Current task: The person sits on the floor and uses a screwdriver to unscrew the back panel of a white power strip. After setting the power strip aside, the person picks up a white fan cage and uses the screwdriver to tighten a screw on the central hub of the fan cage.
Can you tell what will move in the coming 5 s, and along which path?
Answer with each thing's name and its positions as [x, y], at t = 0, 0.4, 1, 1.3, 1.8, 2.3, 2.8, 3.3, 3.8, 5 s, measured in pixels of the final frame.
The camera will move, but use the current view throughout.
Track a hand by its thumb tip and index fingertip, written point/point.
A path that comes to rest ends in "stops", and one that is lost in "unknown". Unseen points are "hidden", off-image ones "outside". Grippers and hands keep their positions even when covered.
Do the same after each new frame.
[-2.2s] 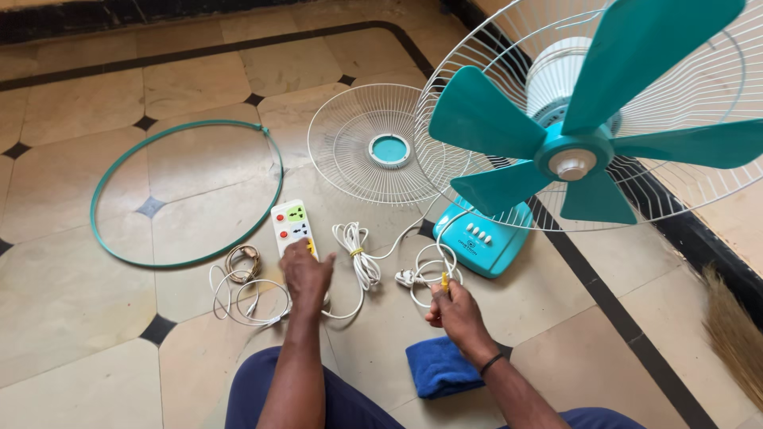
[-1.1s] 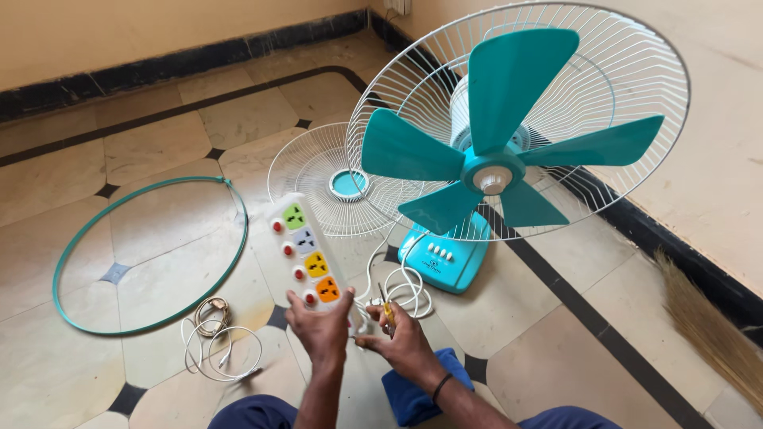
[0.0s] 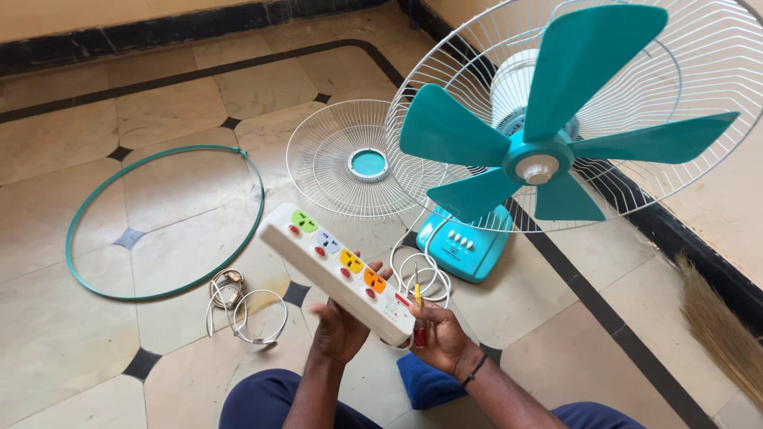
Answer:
white power strip: [340, 275] [308, 275] [303, 272] [304, 270] [315, 275] [299, 277] [304, 279] [301, 280] [306, 281] [297, 283]
yellow and red screwdriver: [418, 309] [437, 291] [415, 316] [417, 313] [425, 307] [412, 303] [416, 303] [436, 299] [423, 302] [413, 307]
left hand: [309, 312]/[357, 255] [314, 281]/[316, 264] [329, 274]/[304, 264] [337, 276]/[316, 266] [341, 287]/[337, 260] [320, 287]/[318, 256] [321, 286]/[324, 257] [313, 287]/[320, 258] [319, 289]/[328, 258] [315, 303]/[324, 261]
right hand: [412, 304]/[391, 296] [428, 288]/[425, 293] [414, 321]/[416, 307] [415, 320]/[419, 306] [427, 306]/[423, 301] [427, 318]/[408, 306] [417, 308]/[413, 303] [432, 304]/[438, 290] [422, 311]/[424, 293] [431, 325]/[411, 308]

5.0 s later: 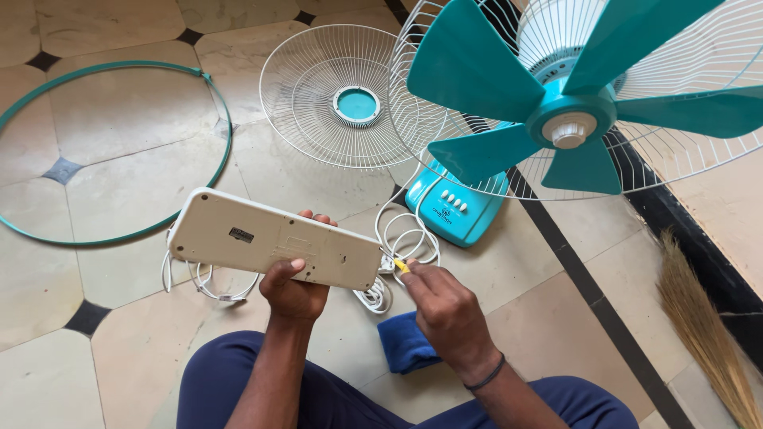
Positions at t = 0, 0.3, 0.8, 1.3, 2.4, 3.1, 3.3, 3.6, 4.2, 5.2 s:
white power strip: [275, 240] [273, 239] [276, 238] [285, 239] [275, 233] [286, 232] [284, 230] [286, 235] [314, 239] [328, 241]
yellow and red screwdriver: [408, 273] [421, 281] [409, 303] [387, 300] [384, 294] [399, 295] [405, 289] [407, 288] [406, 273] [380, 284]
left hand: [297, 263]/[307, 215] [285, 254]/[296, 213] [285, 254]/[298, 210] [308, 262]/[315, 213] [304, 255]/[296, 213] [313, 247]/[303, 227] [316, 249]/[297, 227] [308, 248]/[296, 226] [298, 238]/[337, 222] [298, 250]/[353, 224]
right hand: [425, 293]/[406, 274] [417, 289]/[420, 274] [405, 308]/[408, 295] [387, 314]/[387, 307] [392, 305]/[380, 297] [403, 304]/[401, 303] [406, 299]/[410, 288] [407, 301]/[411, 278] [412, 285]/[422, 257] [382, 299]/[387, 273]

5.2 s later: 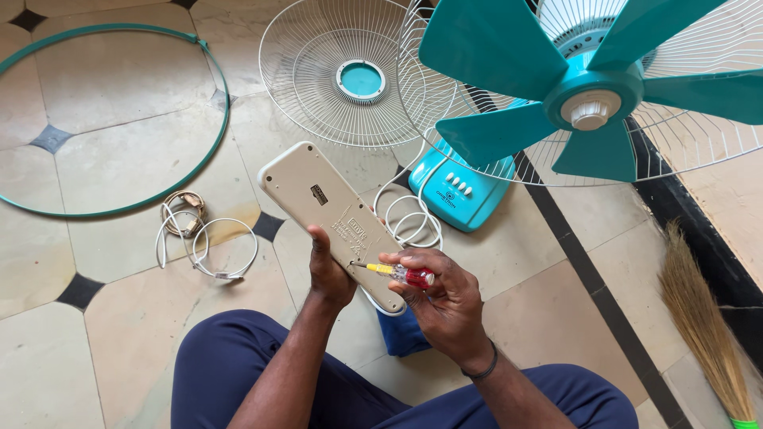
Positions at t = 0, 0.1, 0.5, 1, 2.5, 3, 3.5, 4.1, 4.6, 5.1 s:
yellow and red screwdriver: [395, 272] [393, 273] [389, 280] [392, 275] [393, 282] [387, 237] [375, 251] [373, 264] [383, 257] [378, 266]
left hand: [308, 233]/[362, 208] [309, 233]/[363, 208] [306, 233]/[361, 207] [307, 232]/[356, 205] [313, 235]/[359, 211] [312, 228]/[350, 210] [307, 222]/[346, 205] [305, 221]/[347, 204] [327, 229]/[357, 216] [323, 225]/[362, 214]
right hand: [395, 287]/[403, 261] [393, 290]/[400, 264] [389, 292]/[394, 279] [393, 285]/[398, 264] [374, 280]/[411, 287] [374, 217]/[404, 228] [361, 254]/[382, 240] [376, 279]/[370, 254] [380, 247]/[397, 252] [387, 284]/[381, 279]

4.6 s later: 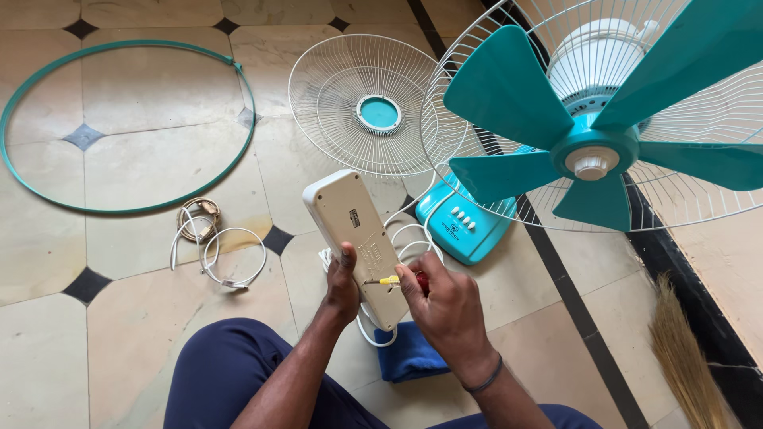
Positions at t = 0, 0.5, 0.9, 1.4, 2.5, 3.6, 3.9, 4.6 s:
yellow and red screwdriver: [398, 279] [394, 286] [410, 280] [398, 284] [389, 293] [404, 300] stops
left hand: [344, 248]/[371, 238] [341, 244]/[376, 238] [315, 241]/[372, 225] [319, 245]/[368, 224] [324, 245]/[367, 229] [359, 255]/[375, 244] [349, 252]/[370, 241] [355, 253]/[374, 244]
right hand: [397, 269]/[411, 275] [401, 305]/[396, 299] [415, 290]/[423, 276] [403, 295]/[405, 278] [385, 309]/[382, 287] [399, 307]/[409, 309] [401, 310]/[403, 314] [400, 311]/[400, 312]

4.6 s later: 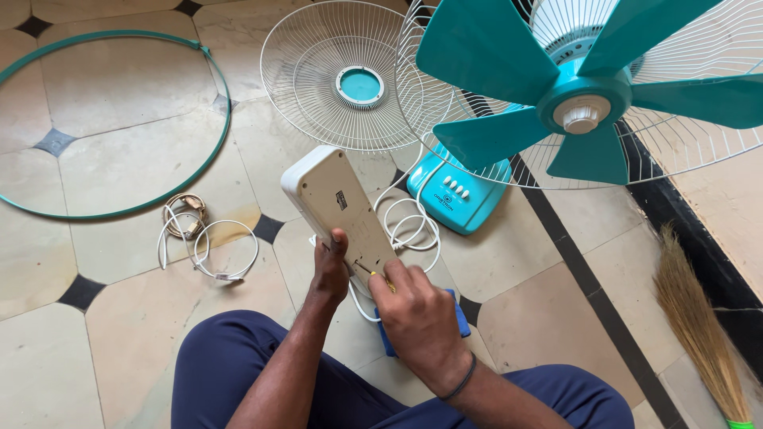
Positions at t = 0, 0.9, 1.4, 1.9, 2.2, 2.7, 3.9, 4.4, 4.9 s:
white power strip: [343, 222] [345, 230] [353, 232] [358, 232] [358, 229] [360, 233] [361, 235] [357, 236] [363, 242]
yellow and red screwdriver: [385, 281] [427, 249] [425, 247] [425, 247] [422, 248] [421, 251] [428, 248] [439, 248] [423, 254]
left hand: [336, 235]/[358, 224] [297, 230]/[363, 207] [304, 226]/[374, 211] [319, 230]/[378, 216] [332, 241]/[374, 222] [374, 259]/[375, 236] [384, 251]/[382, 239] [374, 245]/[375, 231] [380, 252]/[381, 241]
right hand: [385, 290]/[385, 291] [423, 257]/[418, 231] [421, 255]/[420, 233] [422, 254]/[421, 235] [425, 248]/[420, 247] [422, 263]/[415, 249] [418, 251]/[422, 244] [430, 253]/[435, 236] [427, 262]/[425, 247]

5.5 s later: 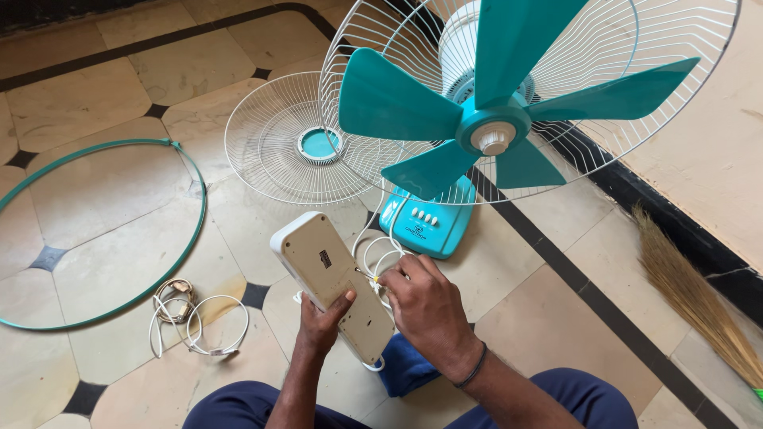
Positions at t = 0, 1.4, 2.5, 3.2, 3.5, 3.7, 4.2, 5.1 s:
white power strip: [334, 287] [335, 287] [332, 289] [351, 298] [355, 300] stops
yellow and red screwdriver: [383, 285] [385, 286] [387, 273] [401, 252] [401, 251] [400, 250] [407, 255] [404, 250]
left hand: [352, 295]/[352, 283] [357, 304]/[356, 287] [323, 283]/[346, 262] [310, 281]/[362, 271] [315, 281]/[368, 277] [338, 287]/[367, 282] [374, 315]/[372, 294] [368, 304]/[371, 290]
right hand: [391, 290]/[385, 282] [385, 292]/[393, 295] [380, 278]/[380, 262] [396, 259]/[396, 239] [398, 259]/[396, 239] [401, 260]/[398, 240] [405, 256]/[406, 248] [410, 261]/[400, 252]

